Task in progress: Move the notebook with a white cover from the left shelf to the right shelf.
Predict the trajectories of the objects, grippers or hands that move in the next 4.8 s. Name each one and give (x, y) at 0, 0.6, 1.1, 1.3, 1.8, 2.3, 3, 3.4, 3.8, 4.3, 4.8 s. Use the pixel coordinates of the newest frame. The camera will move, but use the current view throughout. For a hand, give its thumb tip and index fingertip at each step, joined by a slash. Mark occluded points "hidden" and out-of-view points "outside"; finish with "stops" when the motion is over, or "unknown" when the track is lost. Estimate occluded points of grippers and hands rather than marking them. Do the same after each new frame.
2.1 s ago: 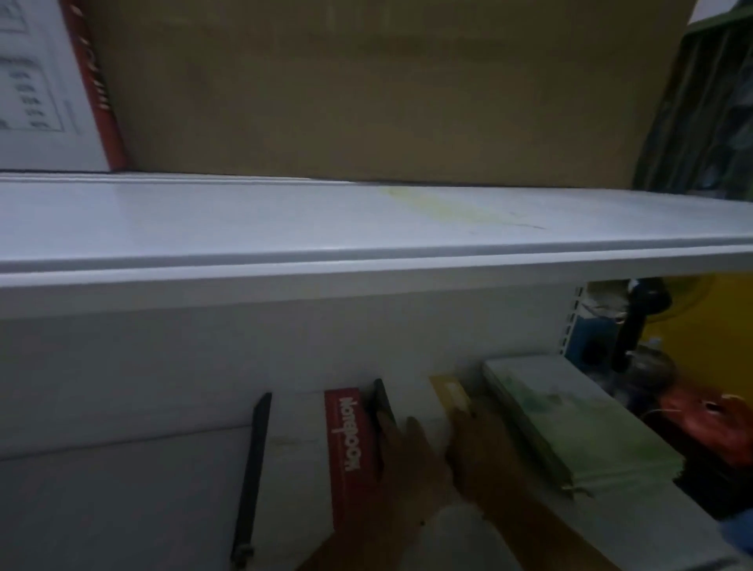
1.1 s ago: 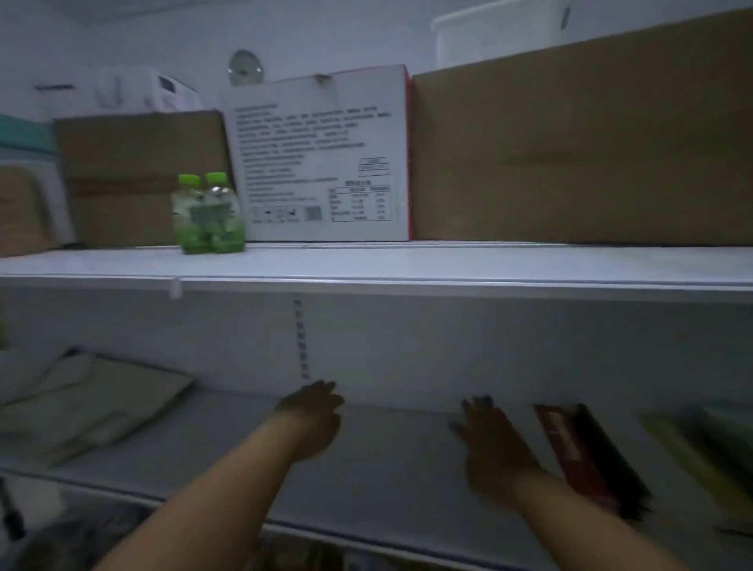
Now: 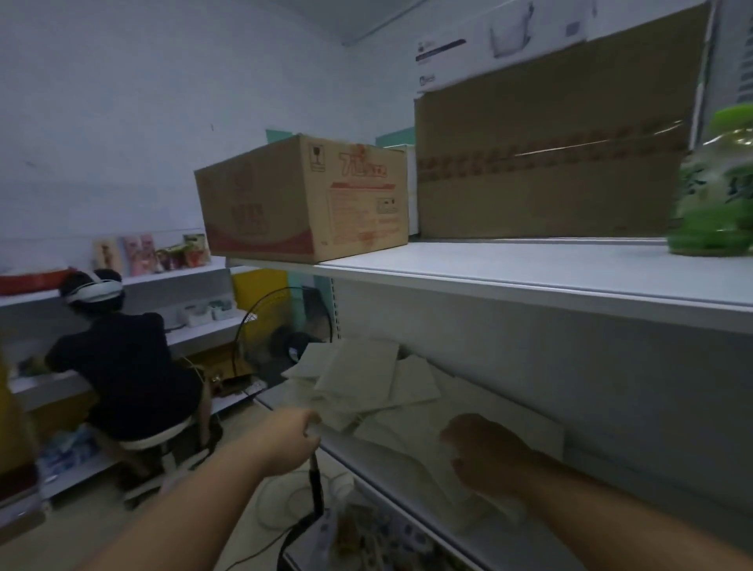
stack of white notebooks: (358, 370) (357, 366) (332, 366) (330, 366) (344, 366) (341, 376) (455, 442) outside outside outside outside
left hand: (321, 430)/(321, 412) (334, 377)/(322, 392) (292, 384)/(315, 363) (297, 376)/(308, 360) (306, 357)/(311, 346) (317, 369)/(321, 356) (432, 404)/(447, 423) outside outside outside unknown
right hand: (452, 453)/(436, 421) (347, 425)/(337, 425) (351, 396)/(343, 397) (349, 393)/(342, 395) (364, 379)/(363, 373) (425, 403)/(445, 411) (465, 482)/(459, 477) outside outside outside outside

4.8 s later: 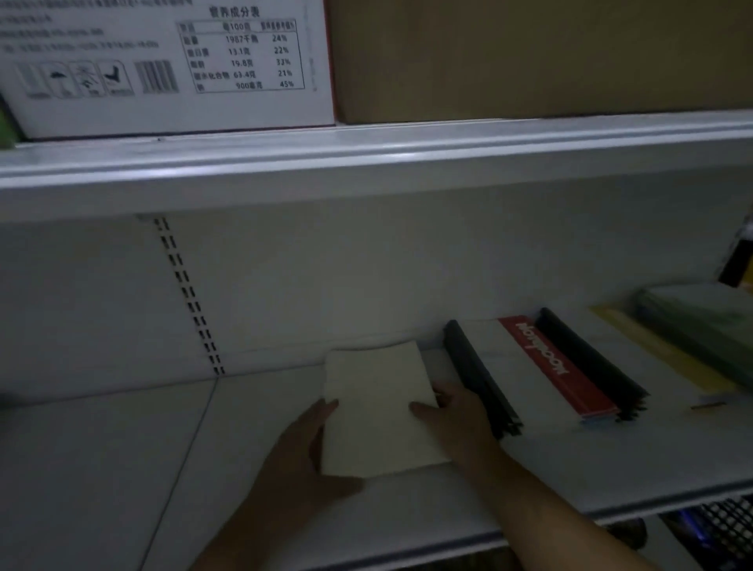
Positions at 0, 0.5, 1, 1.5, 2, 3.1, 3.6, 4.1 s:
stack of white notebooks: (379, 407) (386, 404) (381, 405) (382, 400) (384, 391) stops
left hand: (373, 504)/(351, 400) (376, 484)/(342, 402) (379, 476)/(329, 396) (378, 469)/(333, 394) (339, 458)/(314, 397) outside outside outside
right hand: (412, 406)/(414, 391) (429, 418)/(430, 387) (411, 425)/(414, 395) (414, 421)/(415, 399) (405, 412)/(415, 408) outside outside outside

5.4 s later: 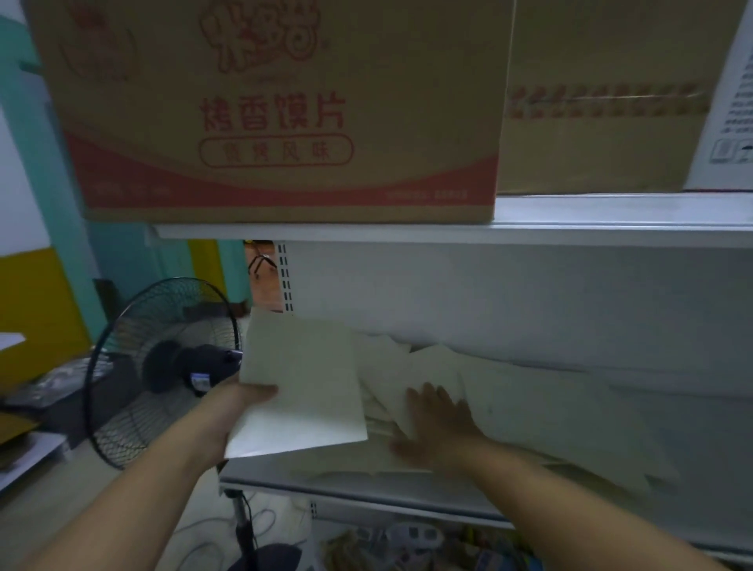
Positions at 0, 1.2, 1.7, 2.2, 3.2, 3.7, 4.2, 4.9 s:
stack of white speckled notebooks: (300, 386) (364, 400) (485, 445) outside outside outside outside outside
left hand: (278, 394)/(284, 378) (332, 406)/(338, 379) unknown
right hand: (392, 437)/(408, 386) (474, 429)/(480, 405) (597, 369)/(568, 384) outside outside outside outside outside

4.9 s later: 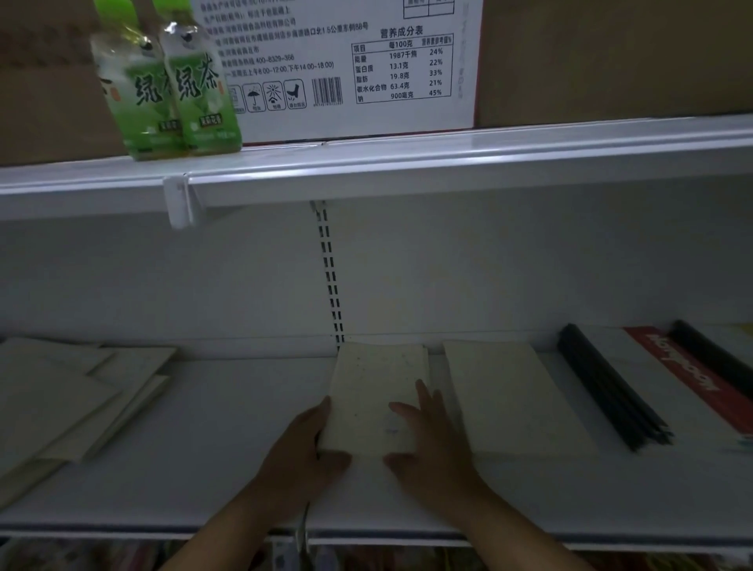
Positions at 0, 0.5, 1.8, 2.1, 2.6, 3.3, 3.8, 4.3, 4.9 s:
left hand: (354, 451)/(324, 388) (346, 456)/(321, 396) outside outside outside outside outside outside outside
right hand: (384, 452)/(386, 394) (372, 454)/(378, 402) outside (19, 431)/(9, 411) outside outside outside outside outside

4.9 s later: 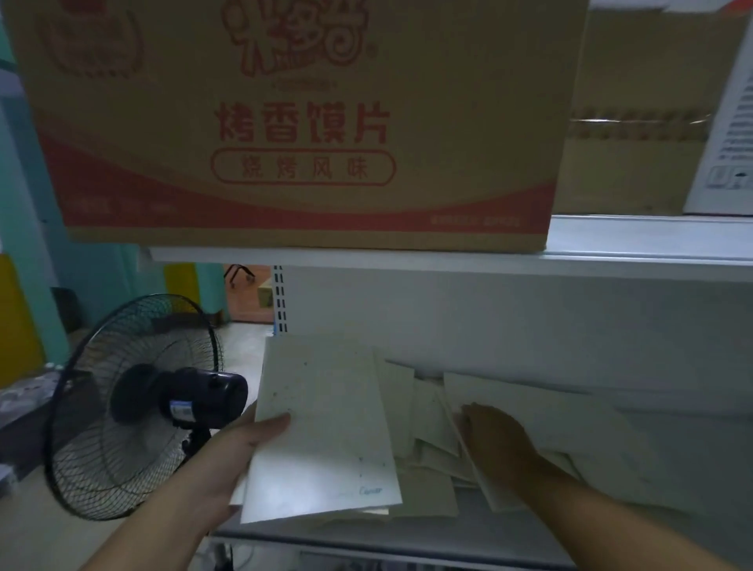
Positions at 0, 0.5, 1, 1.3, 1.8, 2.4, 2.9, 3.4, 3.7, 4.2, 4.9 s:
stack of white speckled notebooks: (320, 430) (401, 430) (583, 454) outside outside outside outside (749, 457) stops
stack of white notebooks: hidden hidden hidden (601, 443) (601, 443) (601, 443) (601, 443) (601, 443) (614, 449) (602, 417) (401, 425)
right hand: (446, 405)/(464, 411) (472, 445)/(447, 444) (645, 459)/(640, 411) outside outside outside outside (693, 469)/(672, 443) (674, 489)/(655, 467) (676, 463)/(694, 442) (537, 459)/(561, 434)

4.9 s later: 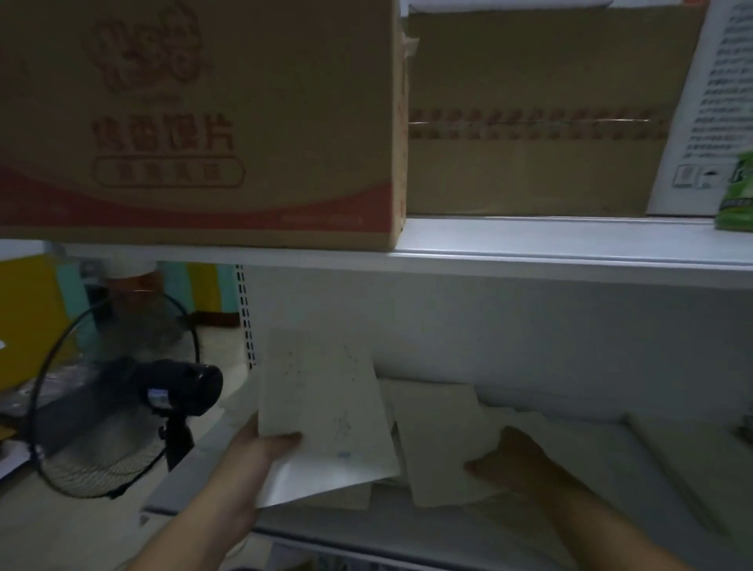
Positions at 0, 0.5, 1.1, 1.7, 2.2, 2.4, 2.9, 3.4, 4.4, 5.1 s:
stack of white notebooks: (324, 418) (375, 410) (265, 386) (198, 419) (418, 436) (533, 460) outside outside outside outside
left hand: (304, 431)/(297, 404) (339, 398)/(337, 376) (235, 377)/(236, 362) (156, 417)/(166, 399) (377, 422)/(387, 413) (497, 419)/(476, 419) outside outside outside outside
right hand: (461, 460)/(497, 438) (494, 419)/(497, 398) (356, 414)/(364, 411) (341, 407)/(347, 394) (475, 470)/(459, 446) (596, 491)/(574, 461) outside outside outside outside

